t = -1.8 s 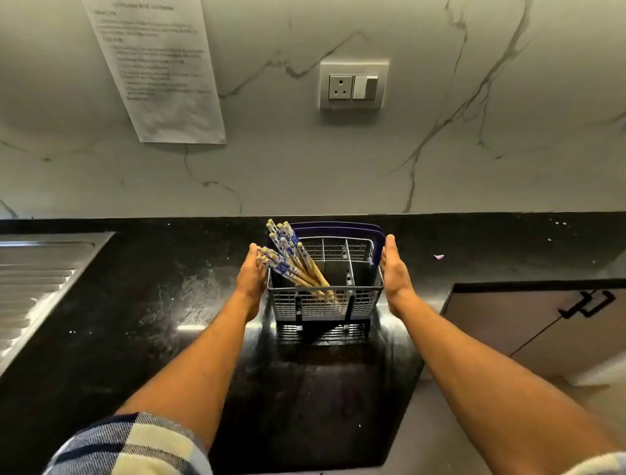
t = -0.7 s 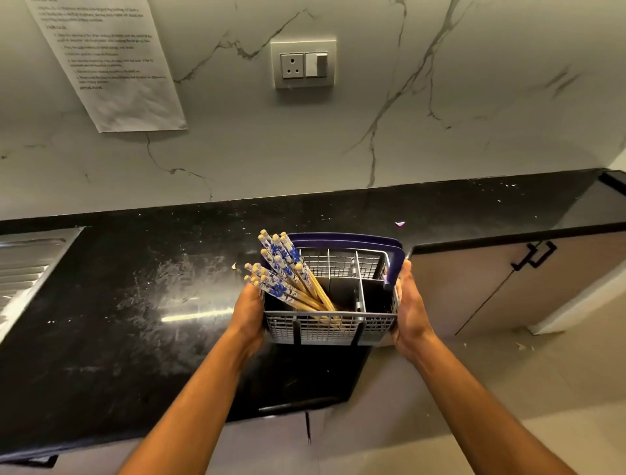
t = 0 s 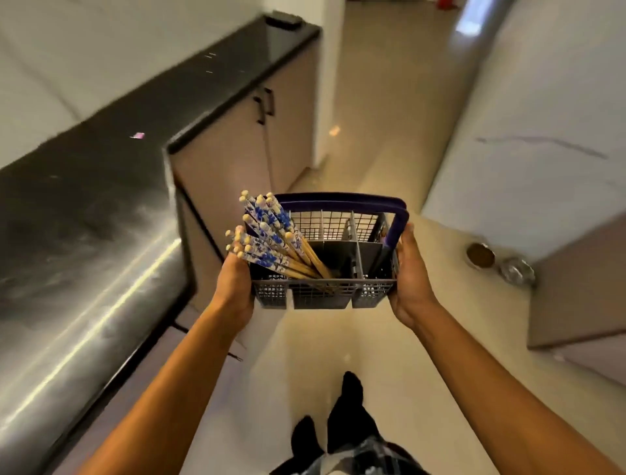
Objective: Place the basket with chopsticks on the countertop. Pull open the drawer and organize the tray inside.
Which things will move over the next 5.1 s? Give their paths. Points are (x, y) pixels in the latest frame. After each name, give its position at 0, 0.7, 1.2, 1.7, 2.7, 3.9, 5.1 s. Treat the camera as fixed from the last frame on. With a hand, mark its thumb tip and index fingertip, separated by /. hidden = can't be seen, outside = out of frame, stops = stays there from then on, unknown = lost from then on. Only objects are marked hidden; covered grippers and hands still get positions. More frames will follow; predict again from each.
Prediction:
grey cutlery basket with purple handle: (326, 258) outside outside hidden hidden hidden hidden
left hand: (250, 238)/(276, 238) outside outside unknown
right hand: (407, 224)/(366, 225) outside unknown

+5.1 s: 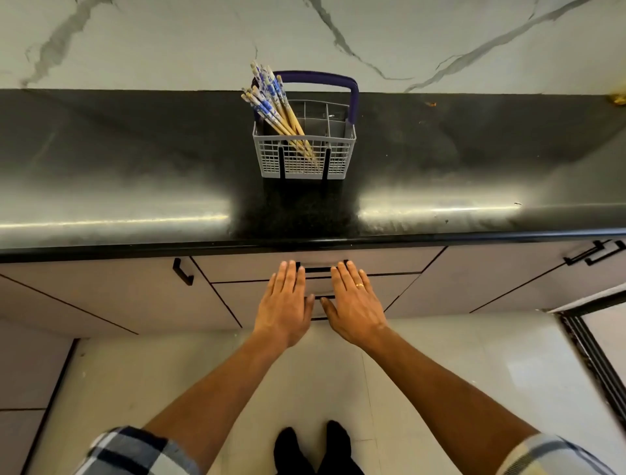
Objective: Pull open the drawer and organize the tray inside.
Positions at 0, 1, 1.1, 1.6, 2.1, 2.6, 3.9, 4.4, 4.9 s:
kitchen drawer with black handle: (321, 265) (325, 260) (326, 263) (341, 294) hidden hidden (294, 275) stops
white slotted tray: hidden hidden hidden (258, 328) (258, 328) (258, 328) (256, 343) (257, 348) (249, 310)
white slotted tray: hidden hidden hidden (316, 333) (316, 333) (316, 333) (304, 341) (305, 344) (295, 306)
left hand: (313, 292)/(301, 264) (321, 273)/(319, 269) (322, 280)/(319, 276) unknown
right hand: (322, 296)/(334, 264) (325, 271)/(324, 270) (327, 277)/(324, 275) (341, 362)/(338, 359) unknown

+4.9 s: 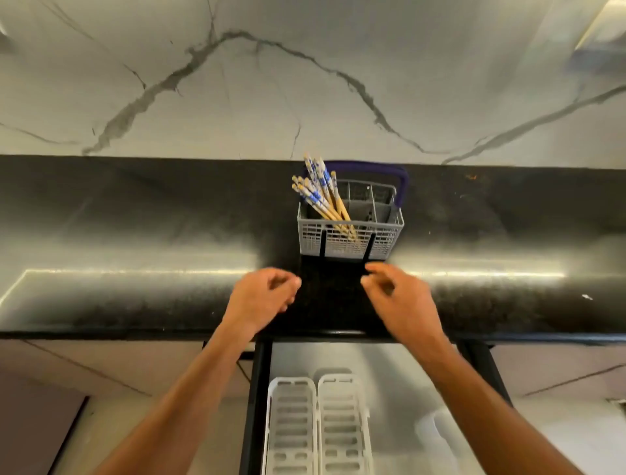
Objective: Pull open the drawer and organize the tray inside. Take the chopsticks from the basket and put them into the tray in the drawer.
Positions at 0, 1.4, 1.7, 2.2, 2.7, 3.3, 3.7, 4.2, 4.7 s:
pair of blue-patterned wooden chopsticks: hidden (318, 182) (316, 161) (335, 14) (375, 44) (394, 93) (358, 179) (295, 415) (281, 449)
pair of blue-patterned wooden chopsticks: hidden (335, 181) (336, 161) (359, 23) (415, 19) (419, 86) (395, 180) (355, 406) (333, 446)
left hand: (296, 281)/(297, 285) (310, 174)/(310, 166) (301, 144)/(300, 140) outside outside (370, 36)/(374, 30) (346, 115)/(346, 115) (296, 350)/(300, 347) (285, 395)/(286, 394)
right hand: (367, 280)/(367, 268) (319, 172)/(315, 167) (322, 151)/(321, 148) (341, 19)/(333, 23) (363, 14)/(349, 24) (375, 53)/(369, 56) (375, 131)/(373, 133) (349, 346)/(349, 346) (328, 396)/(333, 398)

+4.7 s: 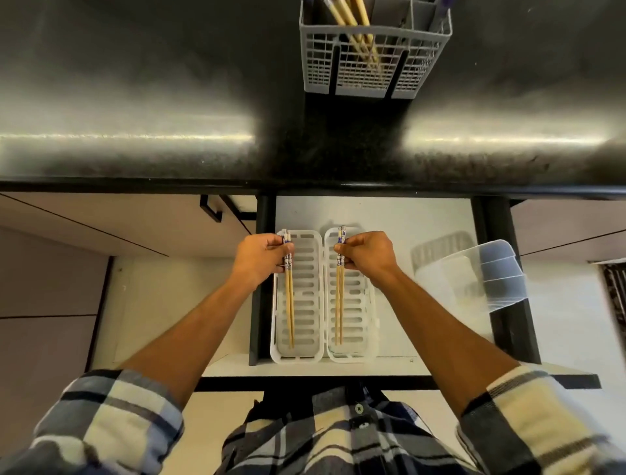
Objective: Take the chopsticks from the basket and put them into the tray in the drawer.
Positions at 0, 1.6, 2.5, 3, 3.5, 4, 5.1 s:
pair of blue-patterned wooden chopsticks: (290, 289) (293, 303) (281, 296) (282, 298) (282, 306) stops
pair of blue-patterned wooden chopsticks: (339, 287) (332, 296) stops
left hand: (291, 247)/(292, 246) (301, 266)/(302, 256) (286, 300)/(285, 276) (303, 284)/(293, 270) (313, 13)/(305, 13) outside outside
right hand: (335, 248)/(339, 250) (341, 272)/(339, 272) (339, 282)/(336, 277) (342, 267)/(339, 261) (382, 21)/(378, 14) outside outside

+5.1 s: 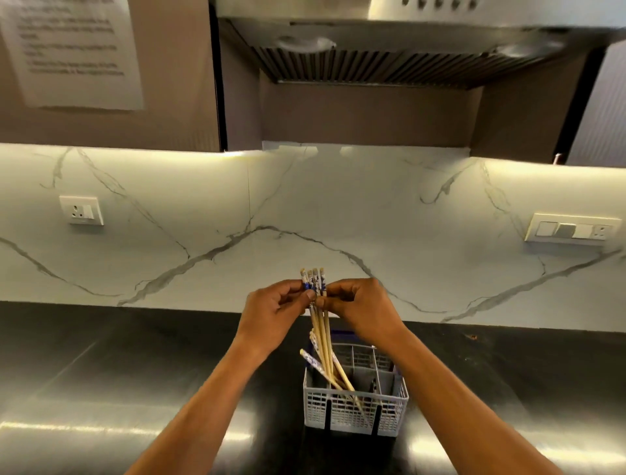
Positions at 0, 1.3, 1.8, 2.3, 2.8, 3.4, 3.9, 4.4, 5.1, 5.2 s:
pair of blue-patterned wooden chopsticks: (316, 323) (355, 373) (334, 412) outside outside outside outside outside outside outside
pair of blue-patterned wooden chopsticks: (325, 321) (364, 370) (379, 413) outside outside outside outside outside outside outside
left hand: (309, 295)/(314, 286) (354, 313)/(355, 311) (333, 338)/(335, 335) outside outside outside outside outside outside outside
right hand: (319, 298)/(317, 297) (354, 323)/(350, 332) (370, 352)/(368, 362) outside outside outside outside outside outside outside

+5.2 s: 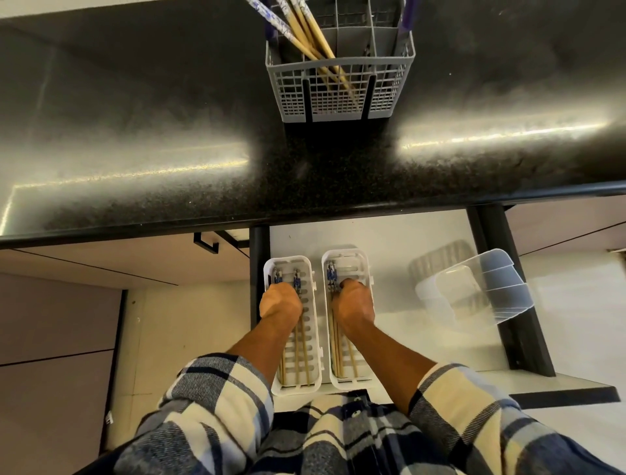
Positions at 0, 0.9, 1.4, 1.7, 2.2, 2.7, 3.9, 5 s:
pair of blue-patterned wooden chopsticks: (299, 326) (291, 329) (285, 328) (286, 328) (286, 328) (285, 332) hidden hidden
pair of blue-patterned wooden chopsticks: hidden hidden hidden hidden hidden hidden (293, 34) outside
pair of blue-patterned wooden chopsticks: hidden hidden hidden hidden hidden hidden (306, 23) outside
left hand: (287, 300)/(283, 299) (290, 330)/(289, 305) (288, 331)/(286, 297) (287, 335)/(286, 297) (285, 335)/(289, 298) (298, 311)/(291, 291) (277, 7)/(287, 16) unknown
right hand: (345, 293)/(337, 294) (346, 303)/(343, 301) (346, 310)/(343, 301) (349, 308)/(344, 309) (345, 324)/(344, 319) (344, 303)/(345, 302) (301, 12)/(295, 9) unknown

